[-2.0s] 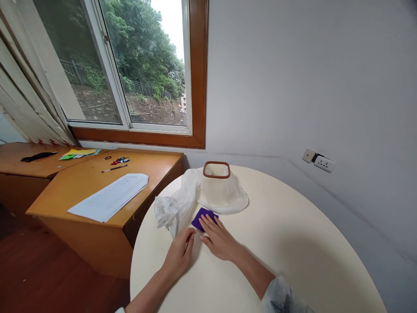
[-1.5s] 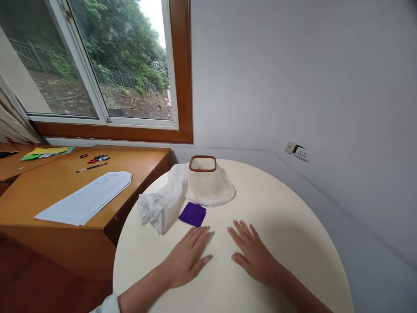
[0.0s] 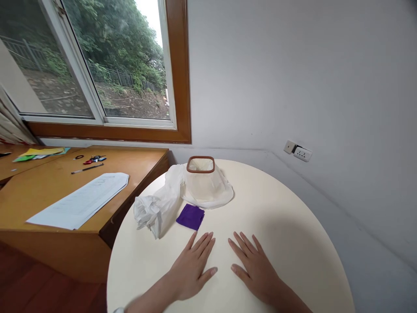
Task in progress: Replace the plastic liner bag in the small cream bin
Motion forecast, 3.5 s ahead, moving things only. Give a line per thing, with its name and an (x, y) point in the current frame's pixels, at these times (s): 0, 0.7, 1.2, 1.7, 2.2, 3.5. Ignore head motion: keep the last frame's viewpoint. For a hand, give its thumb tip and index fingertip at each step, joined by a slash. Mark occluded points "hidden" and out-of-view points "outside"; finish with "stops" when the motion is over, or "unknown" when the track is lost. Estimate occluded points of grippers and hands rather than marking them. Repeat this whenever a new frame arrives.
brown plastic rim ring: (201, 164) (201, 164) (201, 164) (201, 164) (199, 163) (209, 170)
small cream bin: (201, 181) (201, 181) (201, 181) (201, 181) (199, 180) (209, 189)
white liner bag with trash: (207, 188) (207, 188) (207, 188) (207, 188) (204, 189) (212, 196)
left hand: (213, 271)/(218, 240) (212, 268)/(217, 239) (210, 261)/(218, 240) (201, 213)/(201, 220) (197, 216)/(201, 214) (197, 216)/(200, 214)

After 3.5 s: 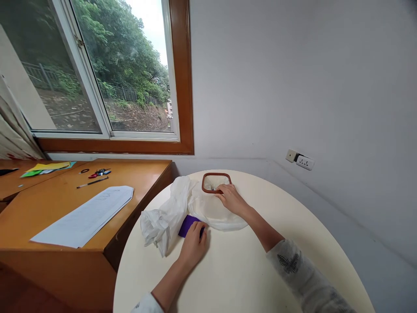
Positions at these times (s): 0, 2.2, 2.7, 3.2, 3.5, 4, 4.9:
brown plastic rim ring: (216, 183) (220, 211) (280, 199) (281, 211) (283, 213) (292, 228) (292, 228)
small cream bin: (216, 201) (220, 234) (225, 233) (231, 231) (235, 230) (238, 249) (238, 249)
white liner bag with trash: (220, 209) (225, 243) (228, 241) (230, 239) (231, 238) (229, 240) (230, 206)
left hand: (206, 230)/(209, 228) (222, 251)/(206, 214) unknown
right hand: (217, 194)/(216, 194) (226, 230)/(227, 234) (274, 209)/(273, 208) (274, 221)/(273, 222) (273, 222)/(273, 221) (257, 234)/(260, 239) (280, 196)/(277, 188)

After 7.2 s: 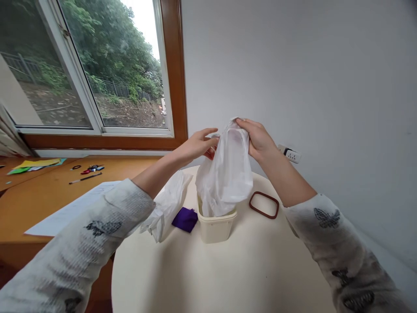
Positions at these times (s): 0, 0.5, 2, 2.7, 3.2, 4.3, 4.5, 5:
small cream bin: (217, 221) (217, 221) (215, 195) (215, 187) stops
white liner bag with trash: (225, 172) (221, 166) (272, 164) (231, 191) (228, 217) (215, 242) (212, 244) (218, 230)
left hand: (221, 140)/(223, 133) (218, 135)/(217, 139) (212, 201)/(214, 193) (247, 202)/(241, 183) (229, 209)/(228, 213) (222, 234)/(222, 235) (217, 242)/(229, 222) (211, 223)/(216, 233)
right hand: (235, 120)/(238, 125) (243, 150)/(233, 140) (278, 120)/(279, 118) (225, 153)/(219, 151) (250, 152)/(245, 150) (233, 226)/(239, 231) (246, 224)/(246, 231) (254, 216)/(259, 219)

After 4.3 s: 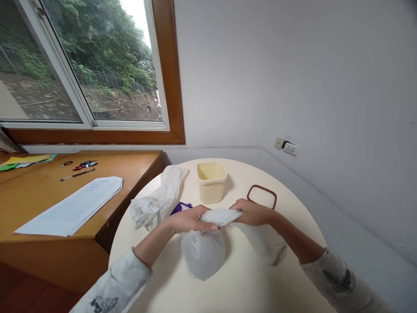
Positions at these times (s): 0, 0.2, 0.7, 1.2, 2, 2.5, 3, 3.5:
white liner bag with trash: (212, 239) (208, 241) (214, 227) (222, 228) (231, 243) (227, 242) (199, 250) (202, 230)
left hand: (219, 231)/(219, 232) (214, 239)/(226, 218) (207, 219)/(213, 229) (218, 203)/(217, 187) (215, 202)/(218, 181) (211, 204)/(215, 200) (212, 209)/(212, 216) (212, 209)/(223, 207)
right hand: (230, 222)/(236, 227) (244, 219)/(243, 226) (252, 211)/(257, 214) (245, 236)/(233, 229) (242, 248)/(228, 256) (234, 243)/(224, 229) (211, 251)/(204, 244) (199, 276)/(188, 226)

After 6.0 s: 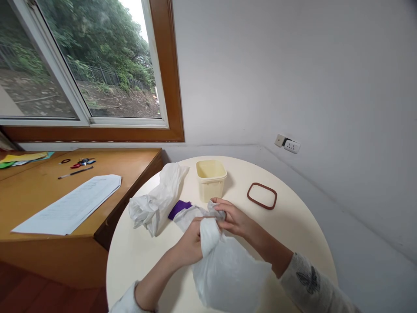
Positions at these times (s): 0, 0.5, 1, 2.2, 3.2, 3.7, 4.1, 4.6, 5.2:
white liner bag with trash: (223, 261) (230, 268) (234, 280) (222, 243) (219, 244) (218, 247) (217, 244) (221, 249) (221, 245)
left hand: (223, 238)/(231, 232) (231, 253)/(243, 250) (236, 269)/(247, 277) (224, 220)/(228, 218) (229, 228)/(228, 228) (228, 225)/(227, 232) (229, 226)/(226, 231) (213, 225)/(221, 229) (223, 224)/(227, 225)
right hand: (211, 211)/(205, 209) (209, 210)/(203, 216) (205, 231)/(200, 230) (228, 193)/(231, 193) (222, 213)/(216, 192) (225, 219)/(229, 212) (228, 205)/(228, 193) (222, 220)/(227, 223) (231, 216)/(230, 220)

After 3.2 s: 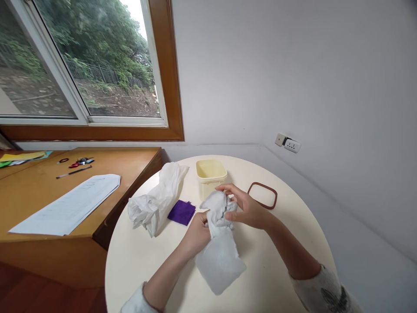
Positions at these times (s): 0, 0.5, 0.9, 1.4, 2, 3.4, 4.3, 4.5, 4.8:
white liner bag with trash: (220, 246) (218, 249) (218, 246) (222, 251) (222, 246) (220, 250) (254, 211) (265, 186) (265, 175)
left hand: (230, 229)/(229, 230) (229, 226)/(228, 233) (230, 227)/(227, 233) (213, 226)/(221, 230) (223, 225)/(228, 226) (222, 219)/(223, 214) (214, 216)/(219, 213) (216, 217)/(220, 215) (217, 219)/(221, 216)
right hand: (223, 214)/(216, 192) (226, 220)/(230, 213) (228, 206)/(229, 194) (222, 221)/(228, 224) (231, 217)/(230, 221) (230, 208)/(230, 207) (260, 185)/(259, 182) (273, 169)/(272, 166) (275, 158)/(276, 155)

